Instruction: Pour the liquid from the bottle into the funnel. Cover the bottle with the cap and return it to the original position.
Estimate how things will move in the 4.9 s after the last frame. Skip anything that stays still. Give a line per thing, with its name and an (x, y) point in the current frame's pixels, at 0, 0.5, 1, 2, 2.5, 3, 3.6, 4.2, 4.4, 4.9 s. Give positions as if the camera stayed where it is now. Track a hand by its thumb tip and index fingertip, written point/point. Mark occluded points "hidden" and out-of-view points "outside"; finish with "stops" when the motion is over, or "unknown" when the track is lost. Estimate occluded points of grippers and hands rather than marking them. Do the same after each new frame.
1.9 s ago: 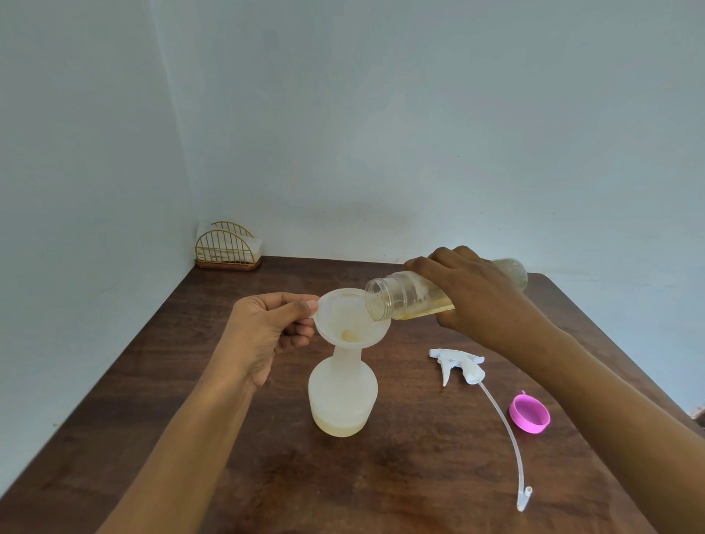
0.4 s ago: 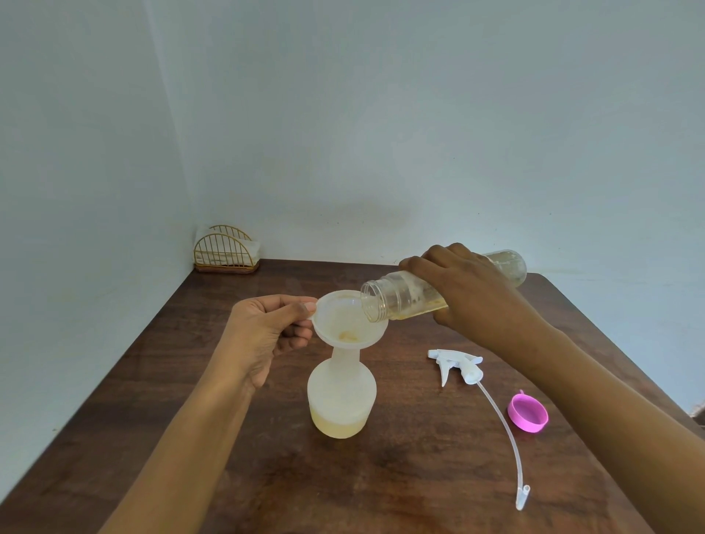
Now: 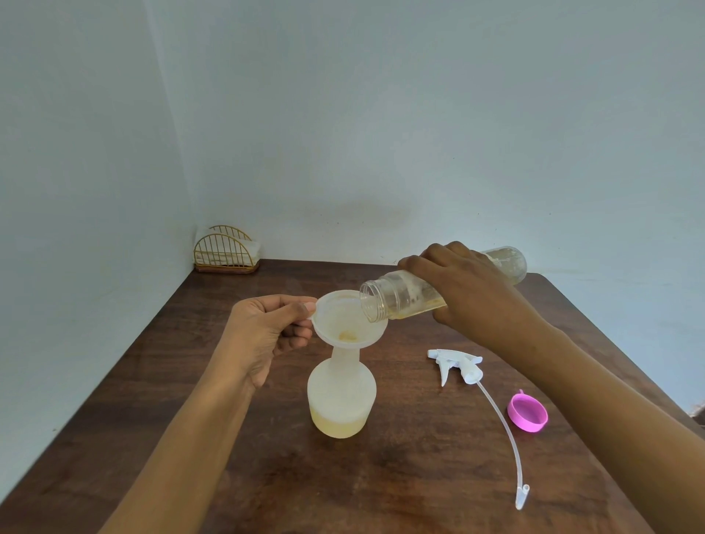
clear plastic bottle: (441, 284) (440, 283) (441, 283) (439, 310) (446, 322) (432, 355) (437, 368) (459, 387) (447, 396) (364, 457)
left hand: (313, 305)/(318, 302) (312, 306)/(317, 303) (312, 306)/(318, 303) (310, 306)/(316, 304) (312, 307)/(316, 304) (310, 308)/(315, 304) (314, 306)/(319, 303) (309, 303)/(314, 303) (301, 291)/(307, 308) (276, 417)/(270, 371)
right hand: (437, 308)/(403, 265) (442, 311)/(407, 268) (438, 310)/(404, 267) (437, 332)/(420, 284) (428, 329)/(423, 286) (406, 371)/(419, 333) (409, 381)/(427, 340) (422, 394)/(449, 331) (405, 410)/(445, 336) (320, 477)/(373, 394)

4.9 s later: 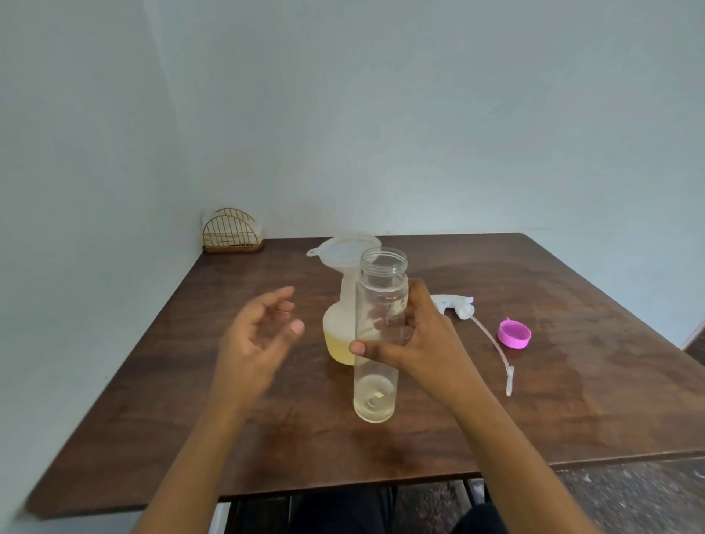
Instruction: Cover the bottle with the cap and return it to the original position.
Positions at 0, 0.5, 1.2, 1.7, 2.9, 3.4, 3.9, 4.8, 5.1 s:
clear plastic bottle: (379, 337) (363, 349) (367, 346) (368, 347) (369, 351) stops
pink bottle cap: (514, 334) (514, 334) (503, 312) (493, 292) (371, 290) (374, 293) (369, 294) stops
left hand: (306, 321)/(296, 290) (385, 380)/(363, 322) (393, 383)/(374, 337) (395, 387)/(372, 337) (393, 388)/(372, 340) (391, 388)/(374, 342) (393, 390)/(375, 343) stops
right hand: (347, 349)/(381, 295) (336, 347)/(359, 314) (507, 325)/(503, 305) (480, 295)/(474, 269) (383, 313)/(343, 281) (345, 314)/(376, 284) (356, 300)/(354, 282) (351, 308)/(354, 286) (345, 286)/(355, 280)

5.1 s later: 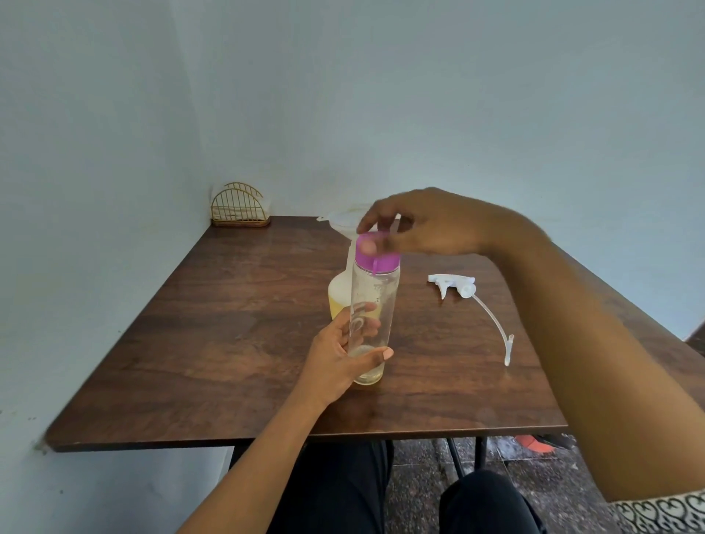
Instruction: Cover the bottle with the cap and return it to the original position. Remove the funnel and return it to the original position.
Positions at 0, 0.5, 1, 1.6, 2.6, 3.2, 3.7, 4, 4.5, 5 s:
clear plastic bottle: (372, 315) (369, 315) (367, 317) (319, 304) (277, 186) stops
pink bottle cap: (378, 252) (373, 250) (373, 251) (326, 231) (278, 148) stops
white plastic funnel: (347, 224) (347, 224) (347, 224) (347, 224) (347, 224) (347, 224) (347, 224) (347, 224) (363, 223) (358, 221)
left hand: (395, 352)/(382, 308) (393, 350)/(376, 309) (397, 349)/(374, 313) (267, 317)/(249, 286) (243, 260)/(229, 246) (241, 262)/(228, 252) (297, 249)/(296, 237) (376, 261)/(366, 236) (375, 266)/(371, 255) (374, 267)/(370, 251)
right hand: (357, 239)/(365, 239) (352, 268)/(368, 249) (343, 263)/(355, 232) (293, 326)/(315, 285) (263, 188)/(285, 182) (241, 189)/(266, 160) (287, 190)/(265, 192) (326, 213)/(308, 216) (345, 198)/(349, 205) (375, 195)/(384, 206)

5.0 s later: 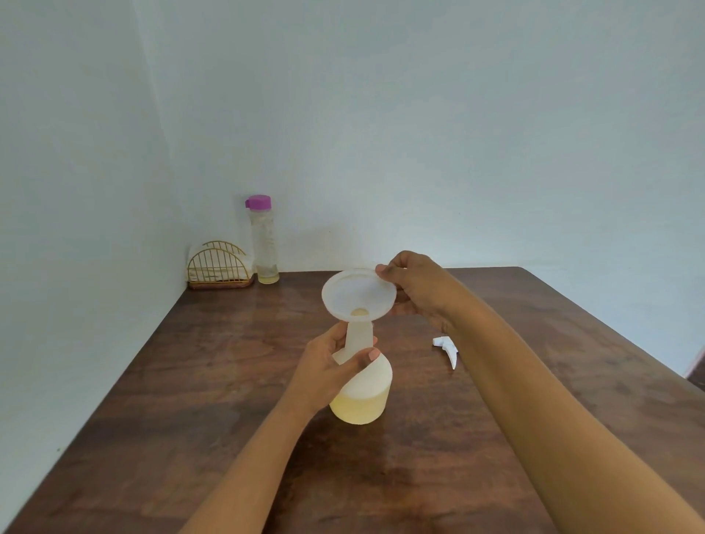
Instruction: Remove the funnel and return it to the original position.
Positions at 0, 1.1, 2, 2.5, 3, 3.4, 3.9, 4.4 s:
white plastic funnel: (359, 296) (364, 278) (369, 276) (363, 289) (320, 256) (316, 309) (283, 317) (283, 317)
left hand: (381, 350)/(373, 326) (380, 351)/(376, 327) (379, 351)/(375, 326) (380, 350)/(376, 329) (293, 298)/(301, 301) (260, 341)/(253, 331) (259, 340)/(247, 328) (259, 340)/(247, 328)
right hand: (377, 264)/(388, 277) (384, 248)/(387, 261) (390, 246)/(394, 258) (384, 260)/(384, 270) (348, 237)/(350, 243) (308, 314)/(319, 302) (308, 271)/(328, 271) (330, 316)/(341, 321)

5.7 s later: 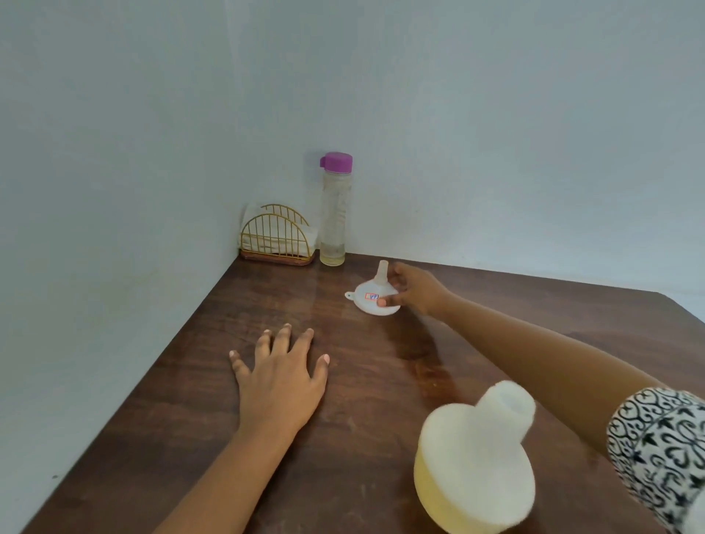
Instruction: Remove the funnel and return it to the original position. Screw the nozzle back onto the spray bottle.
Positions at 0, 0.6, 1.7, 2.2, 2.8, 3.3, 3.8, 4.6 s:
white plastic funnel: (377, 294) (374, 260) (387, 268) stops
white spray nozzle with tube: hidden hidden (635, 436) (638, 414) outside outside outside (543, 389)
left hand: (328, 347)/(310, 317) (328, 348)/(310, 317) outside outside (663, 395)/(616, 310) (529, 352)/(520, 326) (578, 490)/(521, 401) (526, 478)/(490, 414)
right hand: (376, 305)/(383, 278) (373, 267)/(383, 241) (640, 424)/(669, 438) (647, 423)/(648, 427) outside outside outside (526, 413)/(501, 389)

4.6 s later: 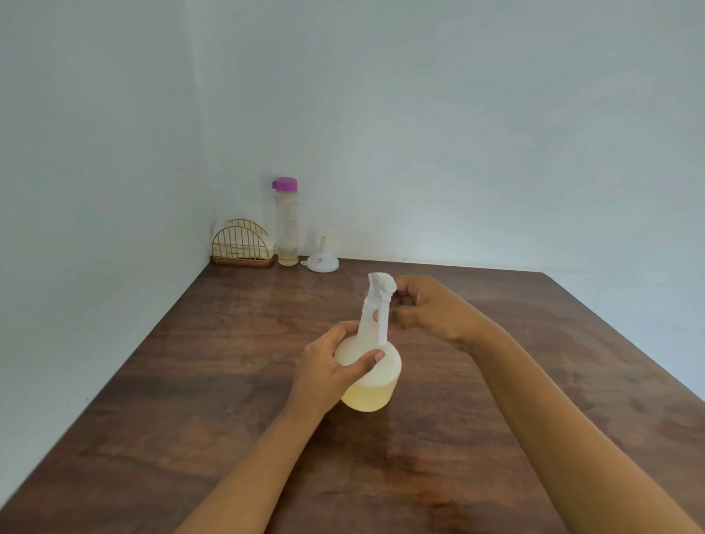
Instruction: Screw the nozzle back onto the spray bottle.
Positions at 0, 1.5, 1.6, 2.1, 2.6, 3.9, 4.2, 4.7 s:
white spray nozzle with tube: (379, 295) (375, 298) (376, 299) (370, 296) (367, 293) (368, 282) stops
left hand: (382, 353)/(369, 326) (380, 351)/(368, 326) (380, 352)/(367, 328) (380, 351)/(369, 326) (381, 354)/(368, 328) (384, 357)/(373, 331) (381, 356)/(370, 331) (391, 383)/(372, 330)
right hand: (378, 315)/(366, 304) (376, 309)/(361, 302) (377, 308)/(360, 302) (355, 311)/(382, 310) (369, 318)/(366, 302) (379, 315)/(372, 301) (367, 313)/(376, 298) (353, 309)/(362, 327)

